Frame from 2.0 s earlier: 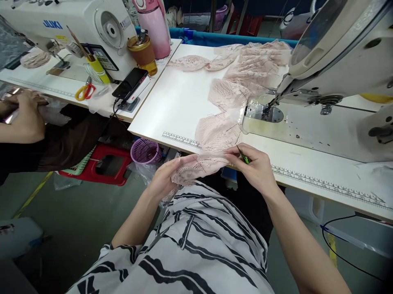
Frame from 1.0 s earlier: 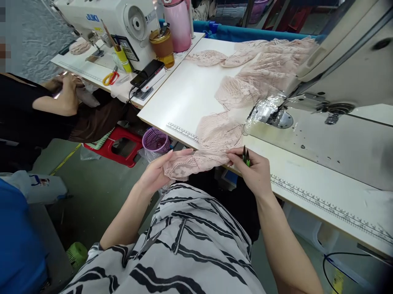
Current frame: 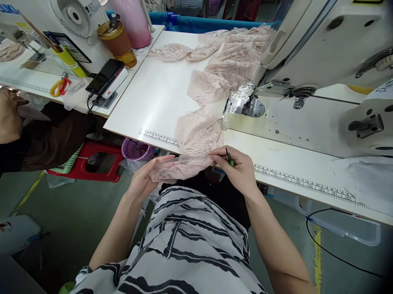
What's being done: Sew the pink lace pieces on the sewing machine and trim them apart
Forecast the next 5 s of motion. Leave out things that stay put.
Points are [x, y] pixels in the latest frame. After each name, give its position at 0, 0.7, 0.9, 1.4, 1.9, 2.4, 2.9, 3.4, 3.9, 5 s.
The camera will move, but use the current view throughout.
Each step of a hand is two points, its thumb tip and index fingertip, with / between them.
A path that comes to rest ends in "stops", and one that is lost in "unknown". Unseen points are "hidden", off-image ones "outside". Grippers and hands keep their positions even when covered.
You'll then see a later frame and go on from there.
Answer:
green and black thread snips: [230, 158] [210, 192] [188, 208] [213, 209] hidden hidden hidden [176, 216] hidden hidden
chain of sewn pink lace pieces: [204, 110] [207, 106] [204, 112] [206, 122] [206, 124] [206, 124] [217, 95] [215, 99] [215, 111] [211, 124]
bunch of pink lace pieces: hidden hidden hidden hidden hidden hidden [181, 192] [165, 212] [174, 206] [179, 192]
left hand: [157, 157]/[171, 157] [174, 163]/[183, 163] [184, 163]/[199, 168] [200, 173]/[207, 178] [199, 181]/[200, 188] [199, 181]/[198, 191] [188, 176]/[195, 183] [202, 162]/[215, 170] [201, 169]/[211, 177] [192, 196]/[192, 203]
right hand: [214, 154]/[209, 156] [202, 185]/[189, 184] [179, 213]/[172, 213] [200, 208]/[195, 205] [205, 176]/[200, 186] [196, 174]/[200, 188] [214, 171]/[197, 162] [162, 229]/[162, 225] [187, 228]/[176, 214] [210, 190]/[201, 188]

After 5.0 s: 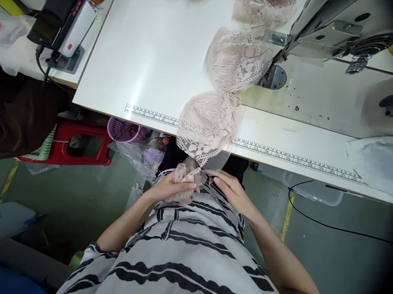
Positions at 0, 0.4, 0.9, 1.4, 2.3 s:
green and black thread snips: hidden hidden hidden [226, 184] [174, 209]
bunch of pink lace pieces: [183, 181] [185, 180] [186, 179] [185, 178] [157, 224]
left hand: [198, 184]/[197, 191] [198, 185]/[198, 193] [198, 189]/[196, 191] [194, 199]/[194, 188] unknown
right hand: [216, 176]/[205, 173] [207, 169]/[203, 181] [205, 167]/[202, 180] [215, 178]/[208, 173] [159, 220]/[159, 220]

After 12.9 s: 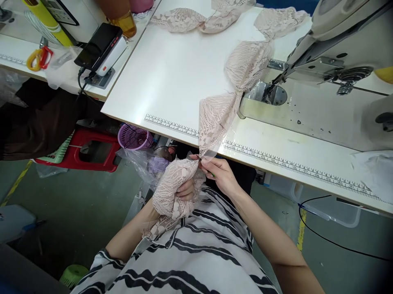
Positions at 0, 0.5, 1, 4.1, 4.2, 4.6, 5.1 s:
green and black thread snips: [201, 160] [212, 170] hidden [218, 148] [206, 162] [157, 221] [174, 197]
chain of sewn pink lace pieces: hidden [231, 93] [231, 93] [236, 77] [235, 81] [226, 95] [225, 87]
bunch of pink lace pieces: hidden [175, 192] [174, 192] hidden [173, 190] [160, 228] [175, 189]
right hand: [201, 159]/[197, 169] [207, 161]/[195, 164] [207, 171]/[196, 164] [224, 150]/[208, 145] [207, 162]/[193, 164] [151, 234]/[152, 242] [217, 173]/[204, 175]

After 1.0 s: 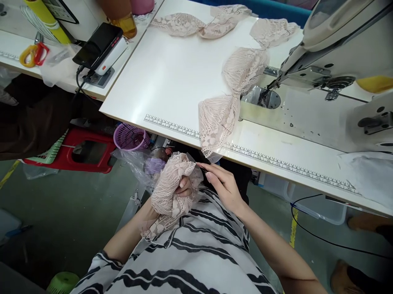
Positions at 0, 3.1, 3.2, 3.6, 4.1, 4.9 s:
green and black thread snips: hidden [217, 148] [206, 161] [157, 221] [174, 196] [198, 162]
chain of sewn pink lace pieces: [231, 95] [235, 81] [235, 84] [226, 97] [224, 90] [222, 93]
bunch of pink lace pieces: [173, 192] hidden [172, 190] [160, 227] [174, 189] [173, 191]
right hand: [206, 171]/[196, 163] [223, 150]/[208, 146] [207, 162]/[193, 163] [150, 234]/[152, 242] [216, 172]/[203, 175] [200, 164]/[195, 173]

